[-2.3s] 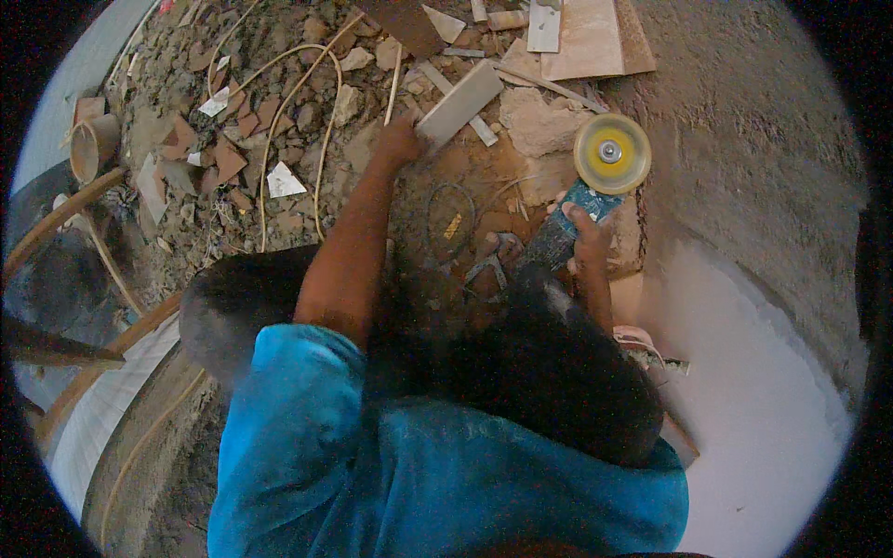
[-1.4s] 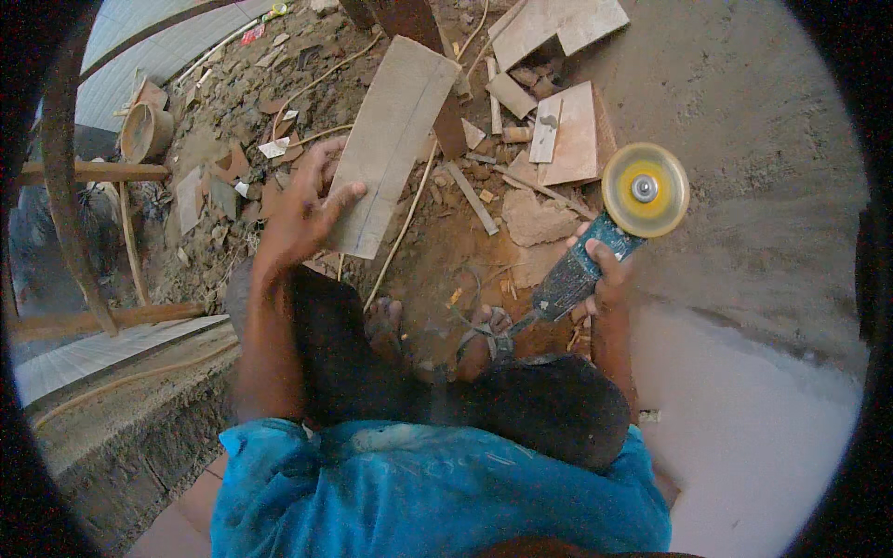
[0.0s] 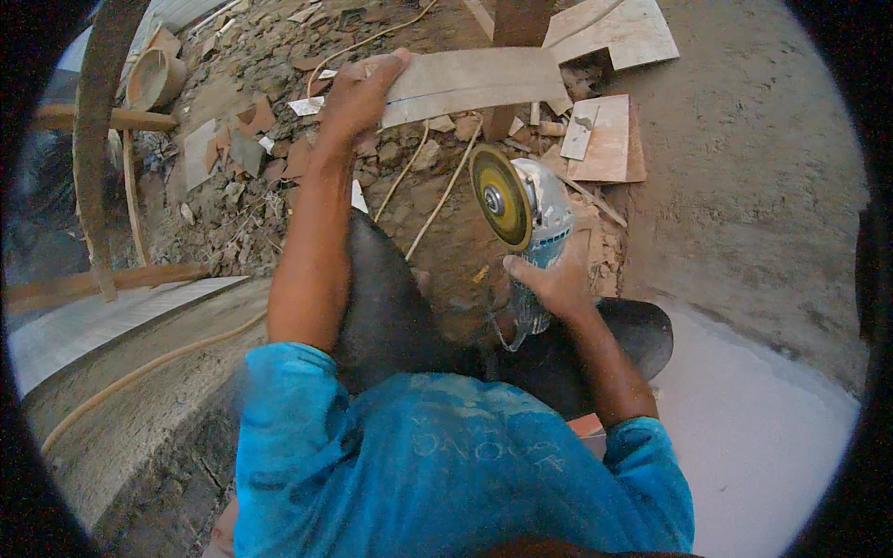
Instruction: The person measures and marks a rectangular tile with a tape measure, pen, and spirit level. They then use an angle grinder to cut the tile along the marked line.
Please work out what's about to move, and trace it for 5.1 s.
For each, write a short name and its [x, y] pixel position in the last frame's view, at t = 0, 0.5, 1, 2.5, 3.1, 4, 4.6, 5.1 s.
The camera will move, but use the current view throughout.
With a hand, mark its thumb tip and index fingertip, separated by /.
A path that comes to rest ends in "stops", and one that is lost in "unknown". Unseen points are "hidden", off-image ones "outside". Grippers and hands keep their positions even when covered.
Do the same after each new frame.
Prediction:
beige rectangular tile with marked line: [469, 80] [479, 80] [492, 93] [505, 106] [507, 111] [513, 111] stops
blue angle grinder with yellow disc: [537, 237] [514, 237] [507, 239] [501, 243] [500, 246] [505, 243] stops
left hand: [404, 59]/[410, 64] [398, 58]/[397, 67] [407, 66]/[414, 72] [409, 74]/[412, 76] [411, 79]/[416, 77] [420, 71]/[421, 93] [416, 73]/[414, 71] [425, 76]/[423, 80]
right hand: [508, 262]/[532, 221] [483, 263]/[509, 219] [478, 260]/[505, 219] [475, 263]/[508, 218] [475, 263]/[505, 225] [478, 259]/[507, 221] [476, 260]/[513, 203] [476, 258]/[515, 203]

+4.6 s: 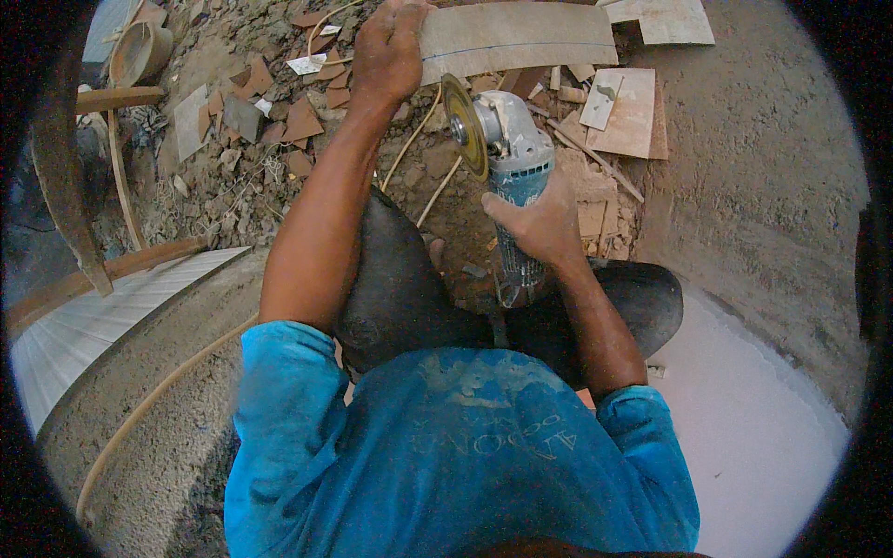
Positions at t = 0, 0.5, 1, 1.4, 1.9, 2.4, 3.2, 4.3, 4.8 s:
blue angle grinder with yellow disc: [518, 180] [519, 179] [521, 178] [519, 174] [517, 169] [515, 168] stops
left hand: [406, 5]/[406, 10] [414, 5]/[415, 15] [421, 6]/[417, 13] [417, 4]/[411, 1] [417, 4]/[419, 15] [411, 5]/[404, 3] [420, 3]/[416, 26] [418, 7]/[403, 37] [414, 11]/[401, 38]
right hand: [487, 201]/[525, 139] [487, 200]/[528, 139] [486, 201]/[531, 133] [486, 189]/[518, 149] [480, 191]/[520, 133] [476, 190]/[518, 130] [476, 185]/[518, 127] [471, 182]/[514, 132] [469, 183]/[513, 137]

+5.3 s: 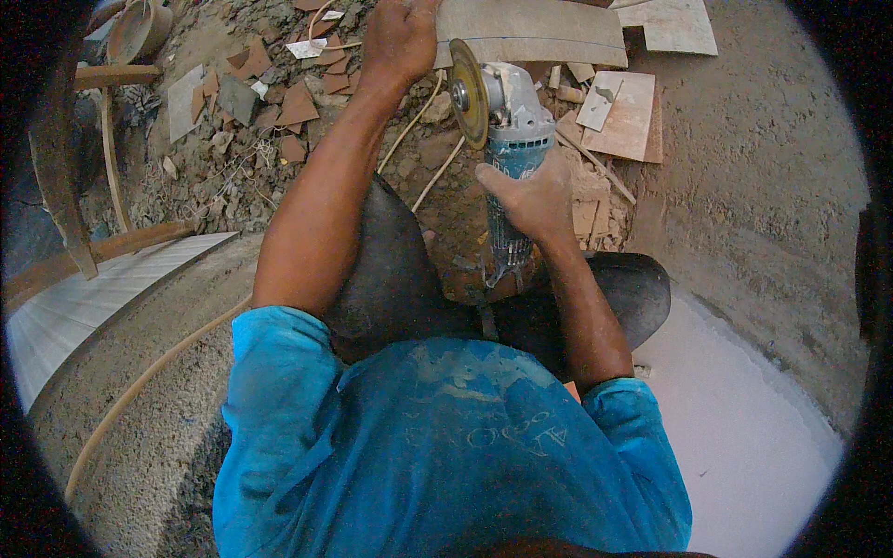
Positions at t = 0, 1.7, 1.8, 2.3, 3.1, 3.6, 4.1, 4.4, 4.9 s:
beige rectangular tile with marked line: [527, 31] [532, 36] [533, 38] [532, 35] [532, 30] [514, 31] [522, 79] [500, 61] [492, 4]
blue angle grinder with yellow disc: [518, 151] [519, 159] [521, 159] [524, 155] [522, 152] [579, 189] [647, 182] [656, 187] [661, 186]
left hand: outside/[415, 18] outside/[428, 16] outside/[428, 17] outside outside outside/[450, 9] [463, 133]/[446, 111] [488, 149]/[467, 119] [498, 8]/[470, 6]
right hand: [475, 170]/[521, 120] [479, 178]/[522, 128] [480, 180]/[521, 131] [484, 176]/[523, 136] [484, 175]/[524, 135] [557, 192]/[573, 166] [646, 178]/[629, 155] [667, 183]/[633, 150] [675, 181]/[643, 154]

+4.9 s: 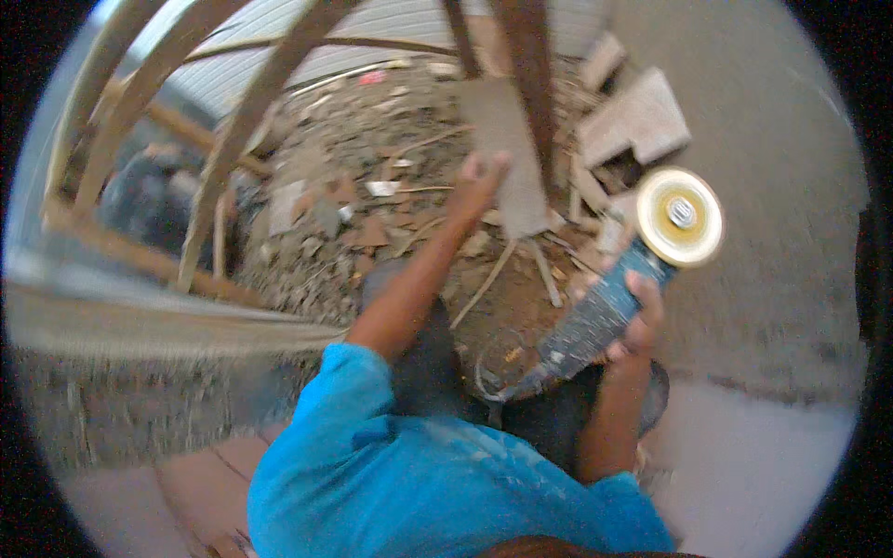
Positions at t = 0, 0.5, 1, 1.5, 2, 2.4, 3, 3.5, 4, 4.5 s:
blue angle grinder with yellow disc: [628, 282] [635, 259] [617, 262] [613, 226] [586, 200] [587, 186] [586, 176] stops
left hand: [506, 160]/[492, 160] [506, 145]/[483, 123] [498, 118]/[494, 115] [506, 109]/[501, 113] [507, 114]/[501, 116] [509, 118]/[500, 118] stops
right hand: [635, 273]/[613, 259] [629, 259]/[613, 243] [598, 259]/[602, 246] [579, 230]/[600, 211] [553, 211]/[581, 189] [553, 196]/[589, 173] [550, 185]/[580, 160] [552, 183]/[581, 160] [553, 184]/[582, 163] [553, 184]/[582, 167]

